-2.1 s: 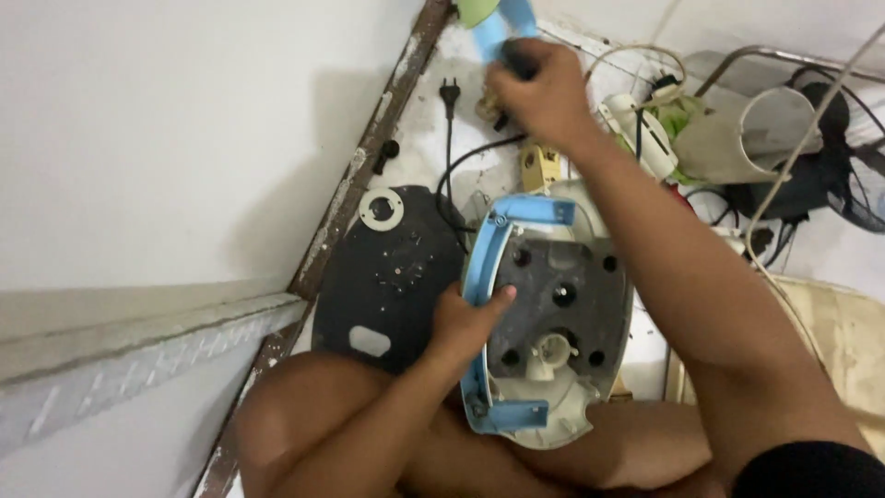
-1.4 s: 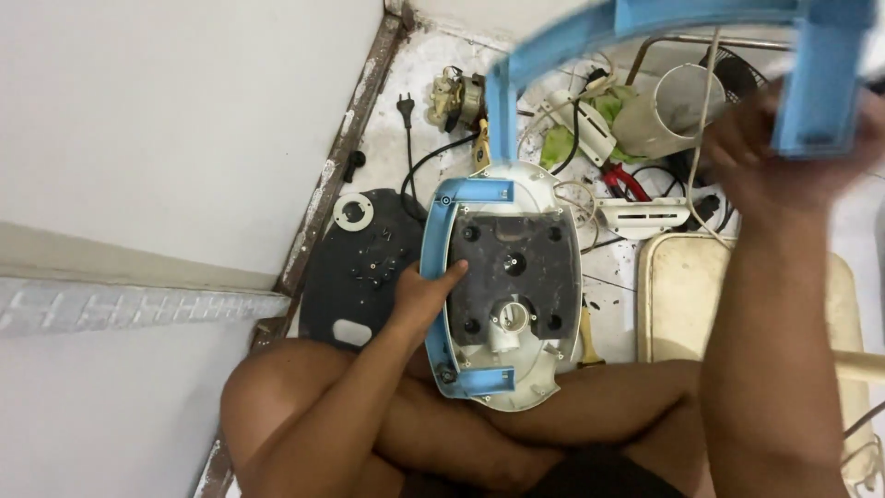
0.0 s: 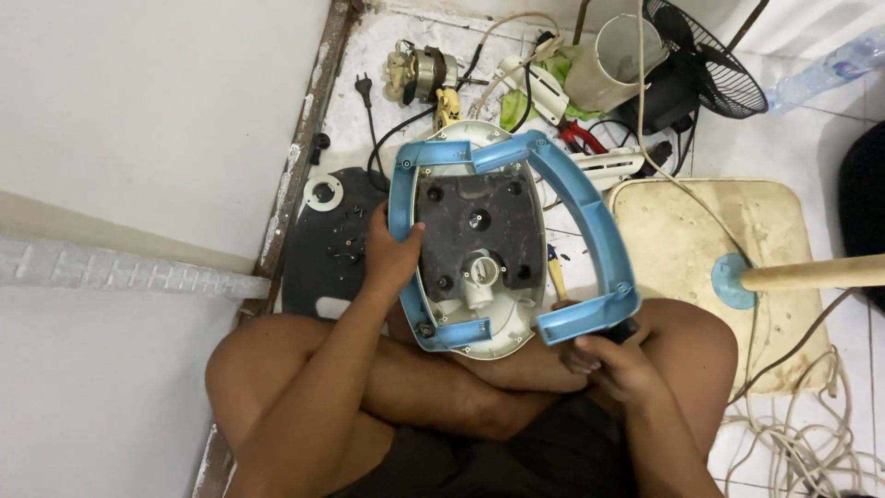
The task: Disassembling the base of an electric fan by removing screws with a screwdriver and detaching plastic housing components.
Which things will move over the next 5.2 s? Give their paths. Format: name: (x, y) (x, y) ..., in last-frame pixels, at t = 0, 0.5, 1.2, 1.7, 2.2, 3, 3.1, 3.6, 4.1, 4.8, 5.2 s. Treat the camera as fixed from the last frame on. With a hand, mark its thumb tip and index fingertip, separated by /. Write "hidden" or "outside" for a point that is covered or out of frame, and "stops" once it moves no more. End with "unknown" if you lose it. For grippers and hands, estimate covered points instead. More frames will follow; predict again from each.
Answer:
fan base housing with dark weight: (472, 241) (467, 240) (466, 237) (463, 237) (458, 238) (456, 236) (455, 236) (456, 234) (462, 230) (477, 227) (503, 199)
blue C-shaped plastic trim: (592, 219) (570, 233) (544, 227) (546, 228) (539, 230) (533, 224) (533, 225) (535, 222) (537, 222) (555, 224) (577, 193)
black-handled screwdriver: (619, 332) (559, 332) (585, 225) (566, 230) (558, 234) (547, 232) (548, 231) (553, 227) (550, 228) (569, 233) (596, 205)
left hand: (424, 226)/(392, 204) (417, 227)/(388, 206) (411, 224)/(383, 206) (406, 223)/(379, 205) (401, 224)/(376, 206) (400, 225)/(374, 207) (400, 223)/(374, 208) (398, 222)/(377, 215) (404, 224)/(379, 215) (419, 214)/(400, 201) (444, 188)/(424, 176)
right hand: (578, 334)/(585, 354) (537, 336)/(551, 350) (562, 227)/(576, 240) (539, 224)/(549, 242) (538, 225)/(541, 254) (524, 231)/(534, 254) (526, 230)/(536, 254) (532, 221)/(543, 244) (510, 237)/(536, 245) (530, 245)/(552, 249) (559, 211)/(577, 220)

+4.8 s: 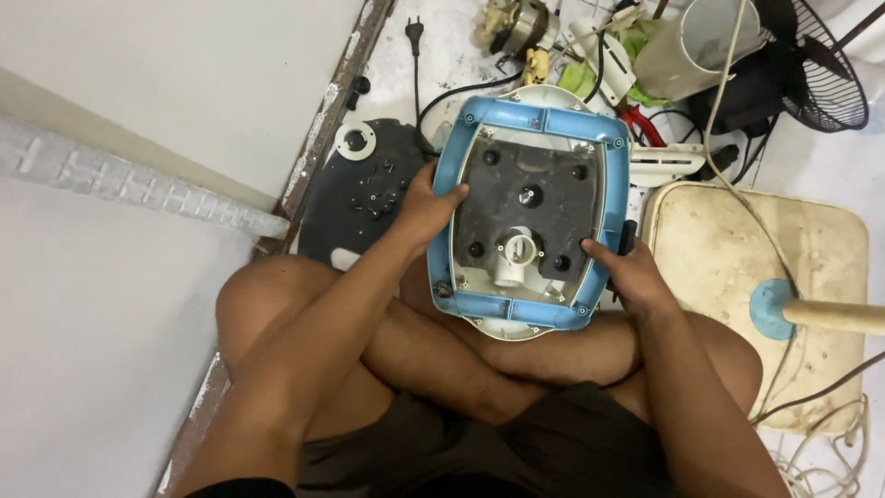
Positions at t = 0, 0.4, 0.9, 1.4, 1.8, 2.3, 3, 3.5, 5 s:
fan base housing with dark weight: (527, 213) (560, 187) (564, 190) (555, 188) stops
blue C-shaped plastic trim: (613, 225) (643, 195) (646, 193) (636, 194) (635, 192) (631, 190) (634, 181) (635, 181) (632, 191)
black-handled screwdriver: (626, 238) (661, 212) (659, 215) (651, 214) (650, 214) (646, 211) (648, 201) (648, 202) (645, 211)
dark oval cover plate: (357, 198) (357, 198) (357, 198) (357, 198) (357, 198) (357, 198) (357, 198) (351, 255) (337, 278)
white plastic ring: (355, 140) (355, 140) (355, 140) (355, 140) (355, 140) (355, 140) (355, 140) (342, 160) (316, 213)
bunch of small screws and black feet: (376, 198) (376, 198) (376, 198) (376, 198) (381, 185) (378, 184) (380, 182) (377, 202) (363, 241)
left hand: (469, 189)/(449, 170) (500, 164)/(478, 147) (378, 135)/(370, 131) (371, 236)/(352, 174) (380, 213)/(366, 165) (372, 213)/(370, 159) (298, 272)/(285, 258) (342, 347)/(338, 309) (377, 238)/(349, 229)
right hand: (581, 243)/(602, 251) (618, 211)/(634, 224) (627, 219)/(627, 219) (617, 217)/(622, 218) (615, 217)/(619, 217) (613, 215)/(617, 215) (605, 200)/(620, 210) (608, 200)/(622, 209) (613, 216)/(619, 215)

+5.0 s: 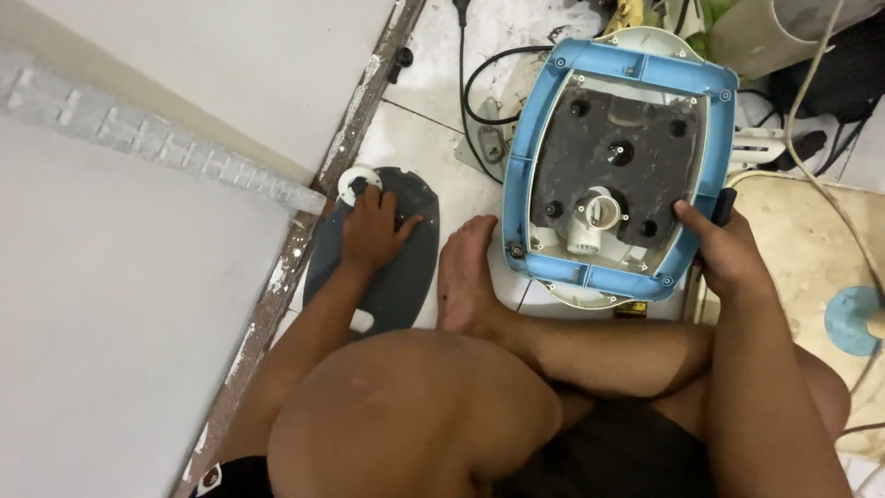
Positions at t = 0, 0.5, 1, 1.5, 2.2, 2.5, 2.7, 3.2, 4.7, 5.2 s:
blue C-shaped plastic trim: (711, 184) (711, 186) (713, 184) (711, 186) (708, 187) (708, 185) (706, 186) (705, 189) (704, 204) (708, 195)
dark oval cover plate: (380, 256) (387, 257) (385, 270) (383, 283) (385, 272) (385, 272) (387, 264) (386, 266) (477, 224) (477, 224)
white plastic ring: (359, 184) (359, 181) (372, 197) (372, 149) stops
bunch of small screws and black feet: (402, 219) hidden hidden hidden hidden (406, 162) stops
left hand: (418, 216)/(390, 204) (403, 202)/(387, 208) (409, 226)/(391, 231) (419, 192)/(405, 193) (430, 163)/(414, 165) (382, 171)/(382, 165) (380, 220)/(367, 200) (400, 185)/(392, 180) (482, 155)/(472, 134) (470, 162)/(459, 129)

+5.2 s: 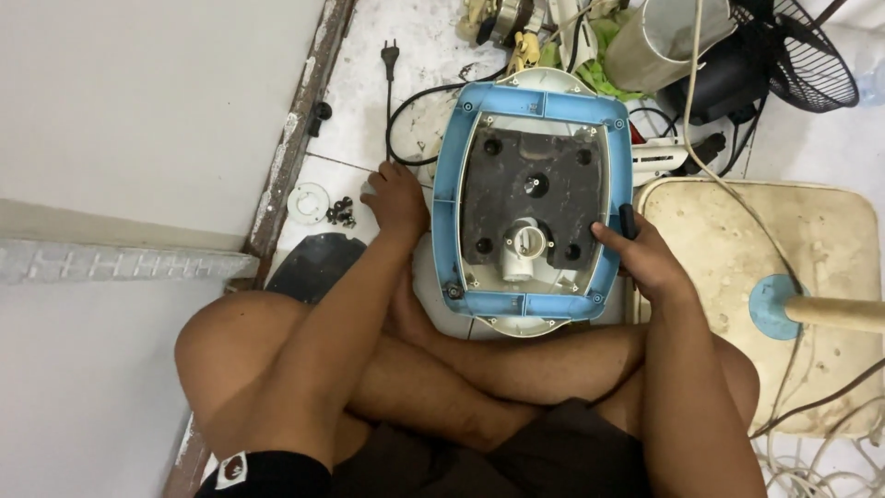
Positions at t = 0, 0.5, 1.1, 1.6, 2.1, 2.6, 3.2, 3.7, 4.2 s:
triangular metal bracket: hidden (410, 146) (410, 148) (384, 112) (513, 151) (539, 121) (548, 129) stops
black power cord with plug: (396, 113) (387, 92) (409, 85) (442, 107) stops
left hand: (409, 202)/(393, 173) (393, 156)/(388, 138) (408, 131)/(396, 129) (366, 92)/(373, 89) (498, 138)/(492, 147) (527, 136)/(500, 138) (505, 147)/(482, 125) (503, 150)/(493, 130) (509, 154)/(491, 132)

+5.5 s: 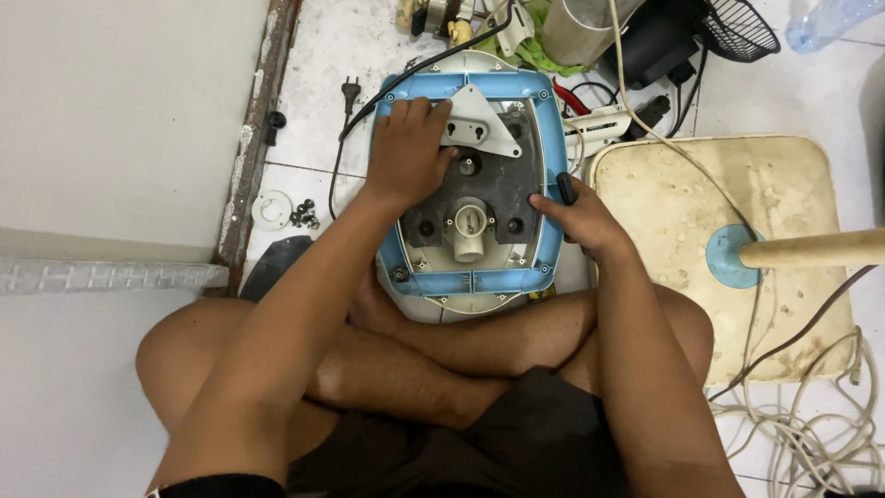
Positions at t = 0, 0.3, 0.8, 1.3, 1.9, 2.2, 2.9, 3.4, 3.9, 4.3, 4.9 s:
triangular metal bracket: (472, 126) (472, 122) (467, 117) (465, 149) (479, 155) (477, 136) (474, 129) (475, 127) (476, 128) (476, 127) (464, 123)
left hand: (452, 153)/(446, 105) (452, 144)/(440, 105) (454, 147)/(433, 106) (487, 178)/(424, 136) (472, 153)/(456, 131) (472, 128)/(458, 123) (475, 112)/(471, 92) (474, 108)/(462, 101) (472, 107)/(461, 99) (470, 107)/(459, 98) (481, 155)/(482, 127)

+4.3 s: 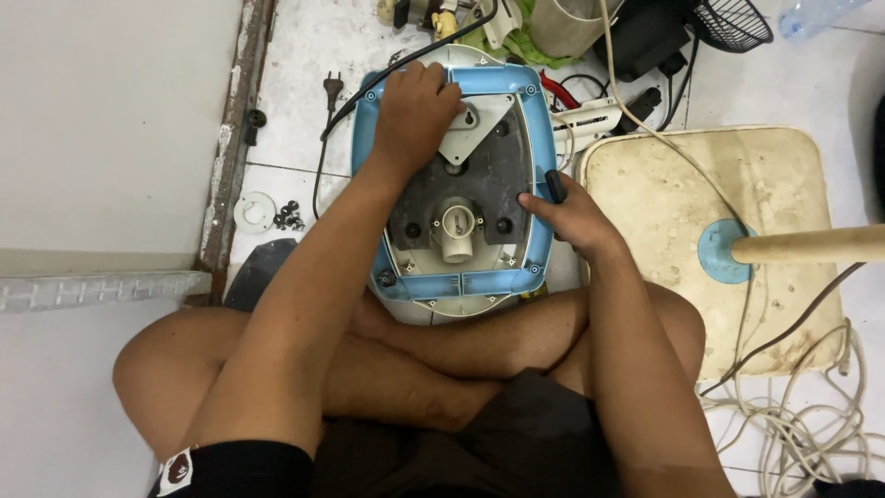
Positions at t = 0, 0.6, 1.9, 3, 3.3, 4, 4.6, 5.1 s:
left hand: (459, 104)/(448, 95) (471, 153)/(472, 125) (457, 160)/(475, 124) (455, 160)/(474, 122) (468, 154)/(475, 123) (456, 147)/(457, 131) stops

